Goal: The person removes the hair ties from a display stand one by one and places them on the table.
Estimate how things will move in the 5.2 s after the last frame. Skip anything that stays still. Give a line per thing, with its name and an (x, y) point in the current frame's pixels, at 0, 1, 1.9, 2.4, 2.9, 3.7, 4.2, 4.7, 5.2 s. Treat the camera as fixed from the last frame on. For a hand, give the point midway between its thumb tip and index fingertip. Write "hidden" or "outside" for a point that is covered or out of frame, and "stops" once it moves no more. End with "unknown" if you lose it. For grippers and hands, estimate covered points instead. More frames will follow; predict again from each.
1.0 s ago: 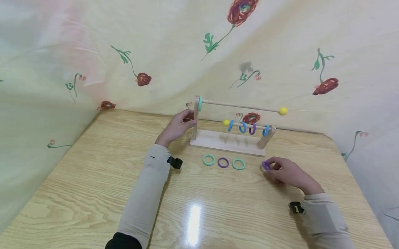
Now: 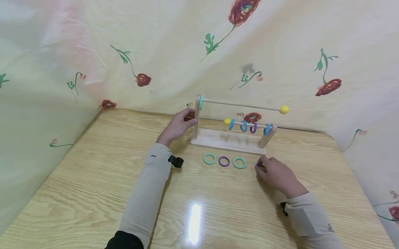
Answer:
right hand: (263, 168) (262, 169) (264, 174) (267, 179) (265, 176) (230, 124) (212, 106) (206, 103) (211, 104)

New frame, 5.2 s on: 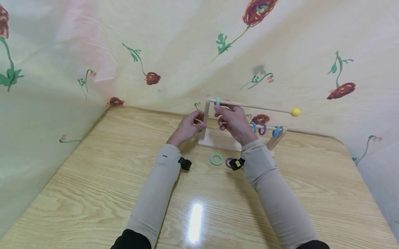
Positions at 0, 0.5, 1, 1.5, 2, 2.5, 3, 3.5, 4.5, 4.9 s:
mint green hair tie: (218, 104) (228, 105) (236, 104) (248, 106) (259, 107) (269, 109) (286, 111) (294, 113) (301, 126) (298, 137)
right hand: (221, 105) (232, 107) (240, 107) (252, 108) (262, 110) (274, 112) (291, 112) (301, 113) (308, 126) (304, 139)

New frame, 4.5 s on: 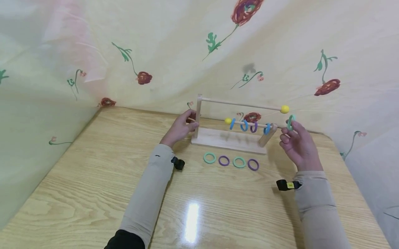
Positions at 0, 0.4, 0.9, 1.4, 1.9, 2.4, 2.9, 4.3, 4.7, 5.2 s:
mint green hair tie: (290, 122) (288, 133) (280, 148) (271, 159) (269, 165) stops
left hand: (206, 119) (206, 119) (206, 120) (206, 119) (206, 119) (206, 118) (205, 117) (239, 118) (241, 121) (240, 121)
right hand: (297, 122) (294, 135) (285, 150) (277, 161) (274, 166) (277, 159) (275, 133) (273, 138) stops

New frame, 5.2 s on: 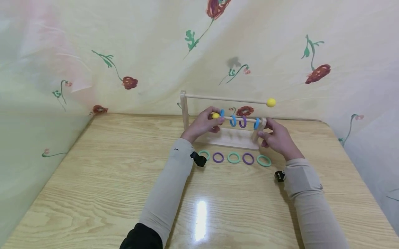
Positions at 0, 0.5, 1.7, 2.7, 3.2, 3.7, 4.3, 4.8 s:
blue hair tie: (222, 116) (219, 114) (209, 118) (206, 156) (211, 172) (212, 178) stops
left hand: (229, 116) (228, 113) (217, 116) (216, 160) (221, 175) (216, 178) (216, 176) (221, 167)

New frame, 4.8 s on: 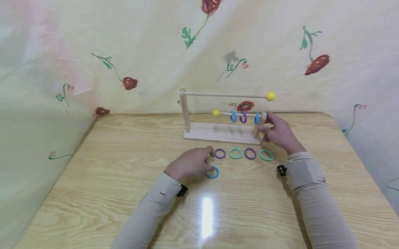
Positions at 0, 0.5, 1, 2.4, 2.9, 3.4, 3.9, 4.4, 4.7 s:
blue hair tie: (234, 117) (234, 117) (234, 117) (214, 113) (209, 115) (225, 138) (232, 164) (231, 167) (231, 170)
left hand: (222, 163) (234, 123) (243, 115) (224, 113) (221, 117) (235, 141) (240, 166) (239, 169) (239, 170)

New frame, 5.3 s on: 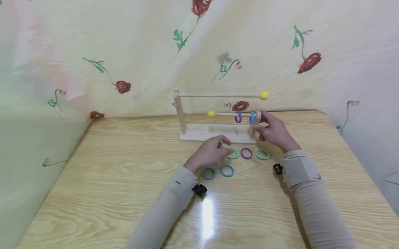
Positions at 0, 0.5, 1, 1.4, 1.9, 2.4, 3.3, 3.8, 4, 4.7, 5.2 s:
purple hair tie: (238, 118) (238, 118) (239, 118) (238, 117) (230, 114) (221, 113) (206, 114) (202, 118) (205, 119) (220, 124) (239, 141)
left hand: (239, 148) (243, 122) (248, 117) (248, 119) (241, 117) (231, 115) (218, 114) (214, 120) (216, 122) (230, 127) (247, 144)

